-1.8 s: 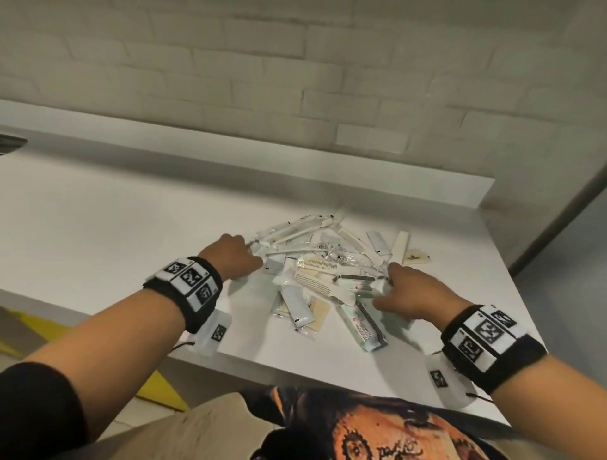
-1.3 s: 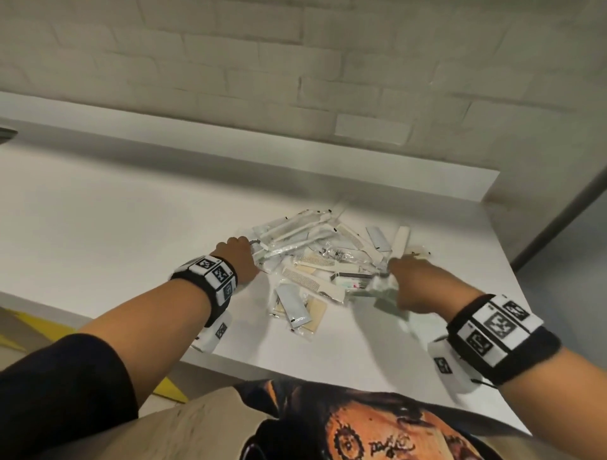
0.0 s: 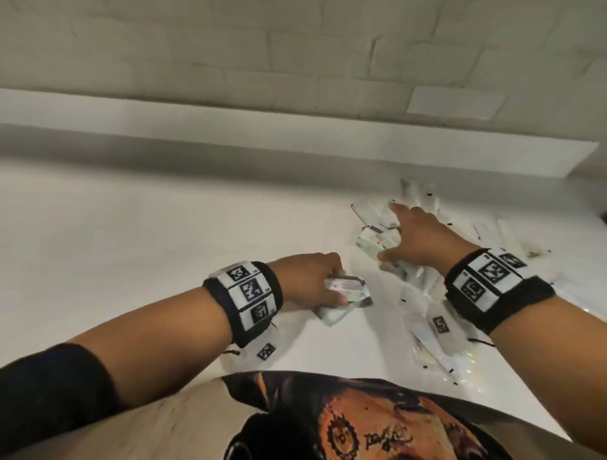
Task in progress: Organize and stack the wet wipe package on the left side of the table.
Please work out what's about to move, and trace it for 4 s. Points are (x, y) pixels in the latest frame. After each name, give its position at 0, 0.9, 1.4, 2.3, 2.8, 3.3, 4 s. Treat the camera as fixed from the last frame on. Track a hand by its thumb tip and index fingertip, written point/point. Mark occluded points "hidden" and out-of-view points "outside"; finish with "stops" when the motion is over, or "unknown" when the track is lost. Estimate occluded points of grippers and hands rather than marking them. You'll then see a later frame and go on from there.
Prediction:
teal wet wipe pack: (345, 286) (301, 252) (312, 276) (325, 310) stops
teal wet wipe pack: (341, 307) (355, 285) (358, 273) (338, 282) (331, 288) stops
teal wet wipe pack: (376, 242) (371, 241) (371, 241) (371, 245) (337, 260) (341, 268) (337, 269)
teal wet wipe pack: hidden hidden hidden hidden hidden (374, 248) (355, 243)
left hand: (347, 297)/(336, 281) (292, 238)/(286, 246) (302, 266)/(311, 262) (327, 274)/(332, 266) (316, 269)/(304, 262) (330, 260)/(335, 248) (324, 261)/(329, 251)
right hand: (380, 259)/(393, 206) (380, 263)/(380, 269) (376, 294)/(373, 271) (376, 269)/(378, 231) (344, 250)/(337, 247) (372, 268)/(379, 234) (364, 252)/(361, 238)

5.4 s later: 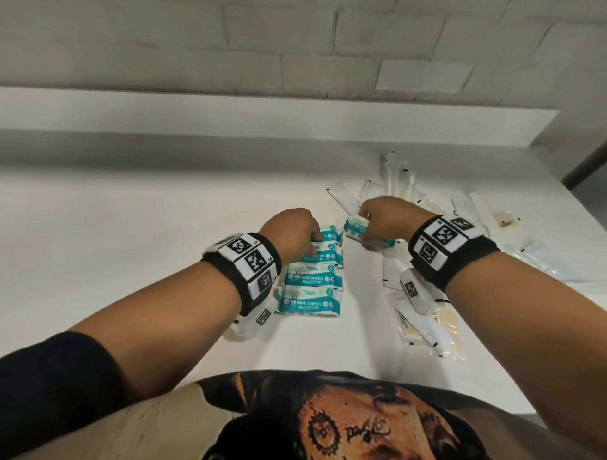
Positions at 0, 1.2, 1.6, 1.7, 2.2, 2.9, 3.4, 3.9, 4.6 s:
teal wet wipe pack: (310, 302) (325, 301) (317, 255) (314, 233) (309, 181) (296, 186) stops
teal wet wipe pack: (314, 277) (333, 279) (323, 239) (320, 220) (311, 170) (297, 173) stops
teal wet wipe pack: (322, 255) (330, 257) (320, 220) (315, 202) (293, 156) stops
teal wet wipe pack: (328, 235) (316, 235) (305, 204) (301, 189) (293, 147) stops
teal wet wipe pack: (364, 231) (312, 218) (303, 192) (299, 176) (295, 136) stops
left hand: (316, 248)/(319, 233) (322, 308)/(334, 245) (313, 266)/(321, 209) (307, 242)/(314, 203) (300, 178)/(300, 175) (273, 105)/(292, 128) (271, 108)/(298, 136) (263, 121)/(287, 143) (267, 123)/(304, 146)
right hand: (369, 243)/(362, 222) (331, 217)/(313, 213) (316, 193)/(306, 190) (315, 182)/(306, 181) (309, 151)/(298, 141) (327, 117)/(321, 131) (323, 124)/(313, 135) (322, 134)/(325, 148) (299, 192)/(303, 177)

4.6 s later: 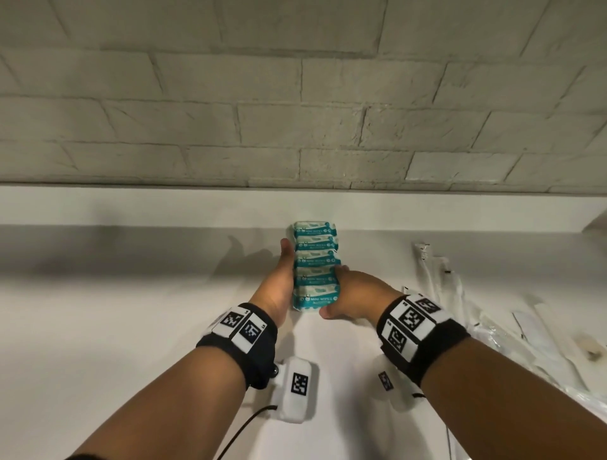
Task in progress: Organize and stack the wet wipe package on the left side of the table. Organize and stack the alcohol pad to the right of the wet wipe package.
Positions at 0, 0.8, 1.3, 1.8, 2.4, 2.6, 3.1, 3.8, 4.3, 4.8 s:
teal wet wipe pack: (316, 298) (320, 302) (330, 301) (320, 299) stops
teal wet wipe pack: (316, 277) (318, 280) (329, 282) (319, 279) stops
stack of white alcohol pad sachets: hidden hidden hidden hidden (463, 386) (453, 395) (447, 350) (508, 354) (529, 357) (539, 327)
left hand: (284, 234)/(327, 252) (290, 207)/(318, 237) (324, 306)/(332, 262) (387, 355)/(399, 329) (473, 426)/(460, 375) (459, 384)/(448, 367) (453, 373)/(427, 331) (509, 370)/(488, 365) (548, 389)/(510, 360) (544, 341)/(517, 329)
right hand: (323, 312)/(326, 288) (336, 255)/(341, 229) (354, 269)/(349, 242) (449, 381)/(423, 369) (561, 379)/(549, 382) outside outside outside/(568, 400) outside outside

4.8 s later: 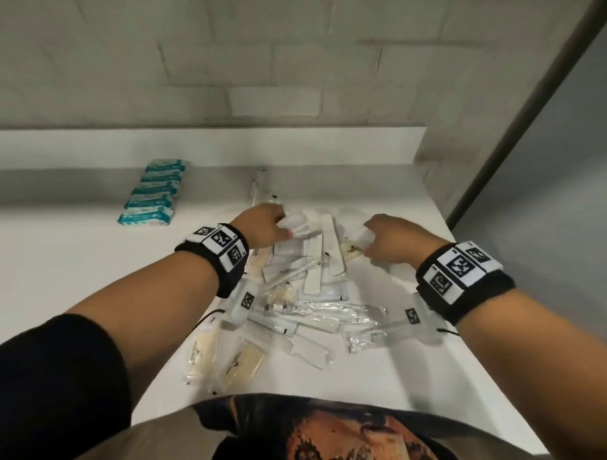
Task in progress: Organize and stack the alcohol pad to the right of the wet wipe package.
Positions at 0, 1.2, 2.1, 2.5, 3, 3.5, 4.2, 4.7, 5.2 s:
stack of white alcohol pad sachets: (295, 223) (200, 218) (185, 209) (172, 192) (167, 188) (161, 185) (145, 165) (119, 153) (174, 187)
left hand: (293, 232)/(282, 227) (216, 218)/(207, 220) (184, 202)/(208, 193) (174, 201)/(200, 181) (189, 212)/(193, 188) (154, 184)/(193, 185) (183, 186)/(182, 164) (164, 159)/(164, 147) (208, 193)/(213, 190)
right hand: (367, 249)/(363, 228) (309, 264)/(305, 257) (195, 205)/(200, 192) (233, 186)/(181, 189) (197, 234)/(202, 147) (214, 170)/(210, 154) (229, 213)/(200, 203) (227, 195)/(222, 186) (233, 152)/(257, 128)

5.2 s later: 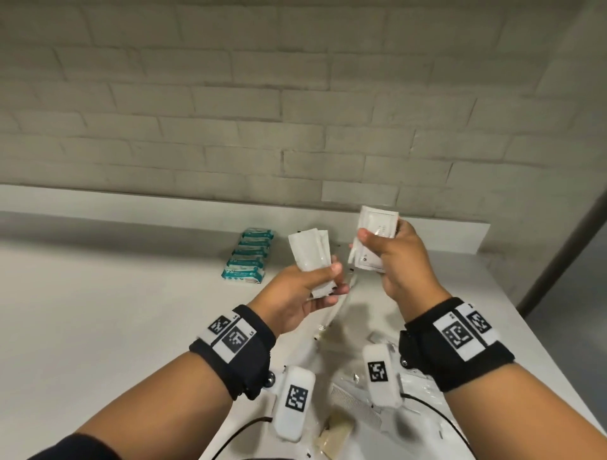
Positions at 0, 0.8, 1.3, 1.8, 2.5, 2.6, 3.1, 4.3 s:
stack of white alcohol pad sachets: (312, 256) (301, 246) (325, 257) (329, 252) (307, 254) (309, 254) (308, 248) (331, 270)
left hand: (339, 264)/(340, 262) (316, 251)/(316, 241) (322, 246)/(333, 242) (309, 236)/(329, 248) (305, 255)/(303, 245) (306, 256)/(303, 245) (305, 241)/(314, 257) (333, 261)/(334, 249)
right hand: (356, 235)/(372, 218) (356, 264)/(338, 253) (325, 261)/(337, 242) (330, 258)/(333, 239) (370, 237)/(380, 232) (359, 240)/(365, 235) (349, 262)/(357, 243) (336, 265)/(321, 246)

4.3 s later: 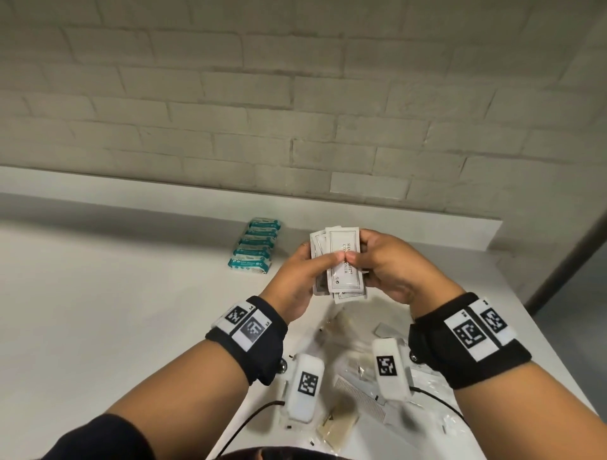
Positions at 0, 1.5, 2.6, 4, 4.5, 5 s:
stack of white alcohol pad sachets: (340, 263) (315, 279) (283, 298) (314, 229) stops
left hand: (342, 254)/(343, 241) (328, 230)/(350, 246) (280, 299)/(274, 282) (302, 229)/(300, 207) (301, 223)/(302, 222) (300, 219)/(302, 222)
right hand: (345, 257)/(330, 237) (303, 318)/(304, 203) (303, 308)/(294, 296) (317, 235)/(316, 221) (336, 228)/(334, 227) (348, 234)/(338, 228)

